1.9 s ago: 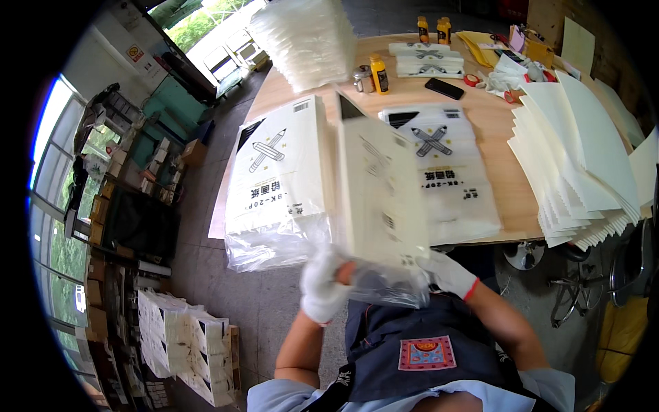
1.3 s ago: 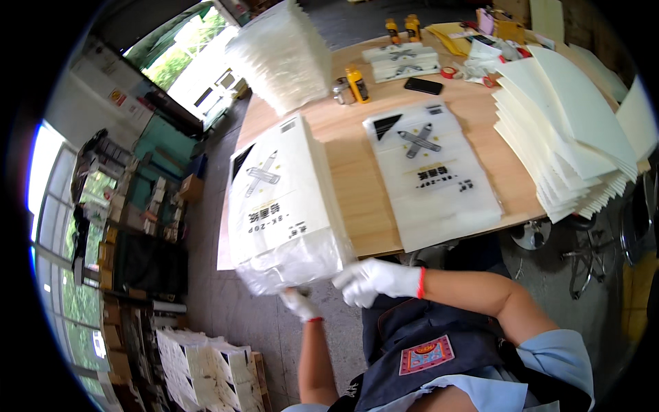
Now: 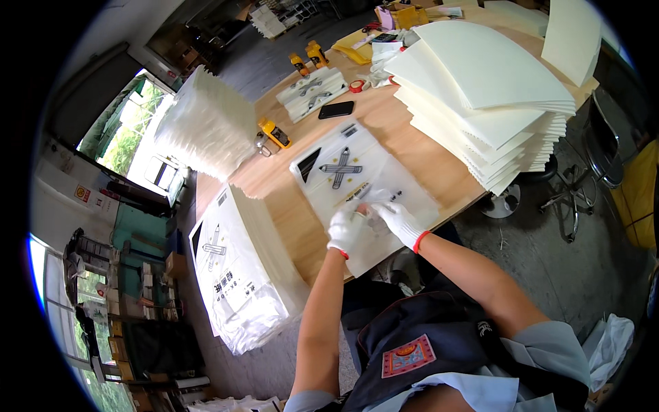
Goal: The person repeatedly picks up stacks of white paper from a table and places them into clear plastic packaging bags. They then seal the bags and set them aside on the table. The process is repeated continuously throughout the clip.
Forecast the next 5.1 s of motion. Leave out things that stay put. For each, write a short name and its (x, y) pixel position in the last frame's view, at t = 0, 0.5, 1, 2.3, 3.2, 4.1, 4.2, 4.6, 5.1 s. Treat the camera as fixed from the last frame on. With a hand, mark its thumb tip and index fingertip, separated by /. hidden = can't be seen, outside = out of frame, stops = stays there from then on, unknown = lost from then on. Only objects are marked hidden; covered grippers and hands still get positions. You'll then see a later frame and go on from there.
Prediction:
left hand: (362, 205)/(361, 206) (305, 194)/(303, 189) (294, 254)/(268, 232) (355, 236)/(396, 215) (253, 256)/(255, 228) (219, 349)/(215, 312) (220, 368)/(215, 335) (225, 393)/(218, 371) (260, 344)/(267, 320)
right hand: (375, 207)/(373, 210) (403, 213)/(407, 223) (462, 203)/(447, 198) unknown

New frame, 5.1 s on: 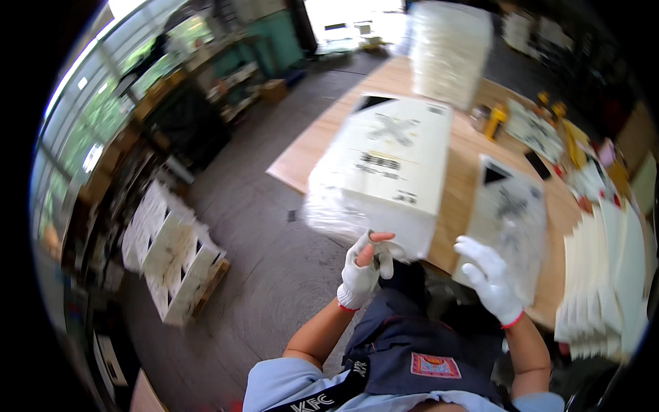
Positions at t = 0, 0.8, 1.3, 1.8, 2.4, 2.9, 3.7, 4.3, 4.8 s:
clear printed plastic bag: (509, 225) (512, 230) (532, 232) (547, 240) (547, 240) (547, 240) (523, 240) (494, 246) (471, 297)
bundle of white paper sheets: (628, 272) (628, 272) (628, 272) (632, 273) (588, 294) (577, 295) (509, 268) (479, 283) (471, 297)
left hand: (365, 247)/(388, 235) (520, 259)/(531, 246) (522, 277)/(539, 242) (558, 279)/(570, 256) (566, 271)/(563, 275) (525, 316)/(544, 286) (527, 312)/(540, 315) (447, 280)/(449, 276) (399, 359)/(397, 356)
right hand: (466, 268)/(460, 249) (503, 254)/(507, 241) (524, 295)/(522, 282) (609, 288)/(614, 280) (609, 345)/(622, 333) (549, 333)/(553, 328) (507, 297)/(510, 286) (518, 297)/(523, 291) (463, 385)/(462, 379)

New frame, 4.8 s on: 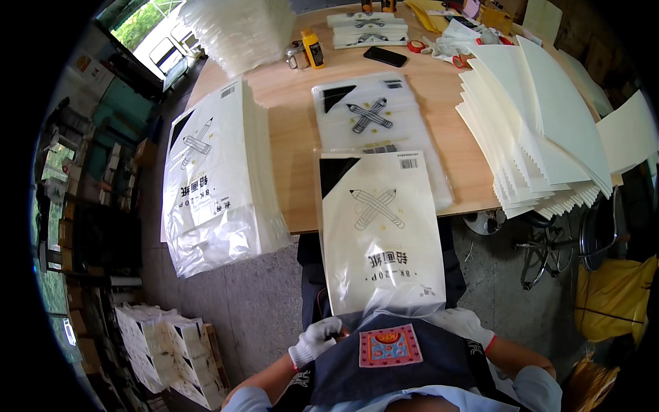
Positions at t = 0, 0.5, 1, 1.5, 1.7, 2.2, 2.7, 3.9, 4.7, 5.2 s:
clear printed plastic bag: (379, 235) (385, 187) (333, 174) (206, 175) stops
bundle of white paper sheets: (379, 235) (384, 181) (333, 169) (207, 167) stops
clear printed plastic bag: (376, 132) (376, 132) (376, 132) (376, 132) (376, 132) (381, 143) (391, 143) (408, 154) (408, 154) (383, 149)
bundle of white paper sheets: (564, 108) (564, 108) (564, 108) (564, 108) (564, 108) (564, 108) (564, 108) (561, 113) (489, 159) (428, 217)
left hand: (345, 334)/(340, 333) (338, 291)/(333, 287) (303, 246)/(298, 245) (206, 257)/(208, 256) (310, 255)/(307, 252) (381, 186)/(380, 183) (357, 126)/(354, 123) (455, 184)/(460, 155) (467, 231)/(464, 172) (375, 175)/(376, 141)
right hand: (436, 318)/(432, 311) (447, 286)/(448, 289) (379, 233)/(368, 227) (269, 235)/(297, 231) (336, 278)/(349, 275) (377, 258)/(377, 262) (407, 186)/(413, 196) (551, 134)/(554, 129) (495, 224)/(505, 187) (467, 271)/(473, 262)

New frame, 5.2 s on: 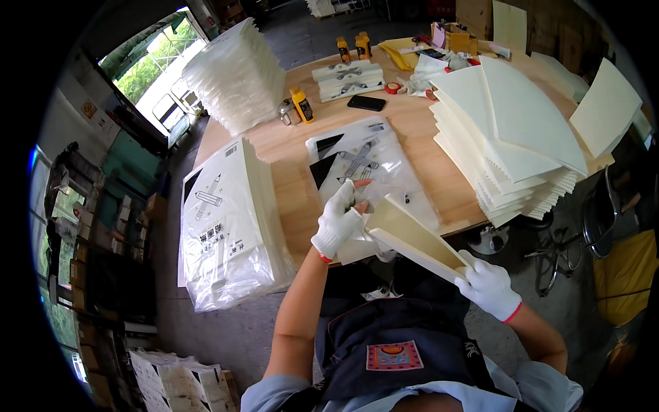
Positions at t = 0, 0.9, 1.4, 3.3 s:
clear printed plastic bag: (366, 185) (372, 179) (365, 192) (379, 213)
bundle of white paper sheets: (422, 242) (393, 201) (386, 242) (381, 207)
left hand: (365, 209)/(362, 180) (424, 237)/(437, 227) (340, 247)/(338, 244) (337, 261)/(342, 263)
right hand: (461, 281)/(465, 272) (397, 248)/(402, 233) (418, 215)/(423, 206) (423, 276)/(421, 281)

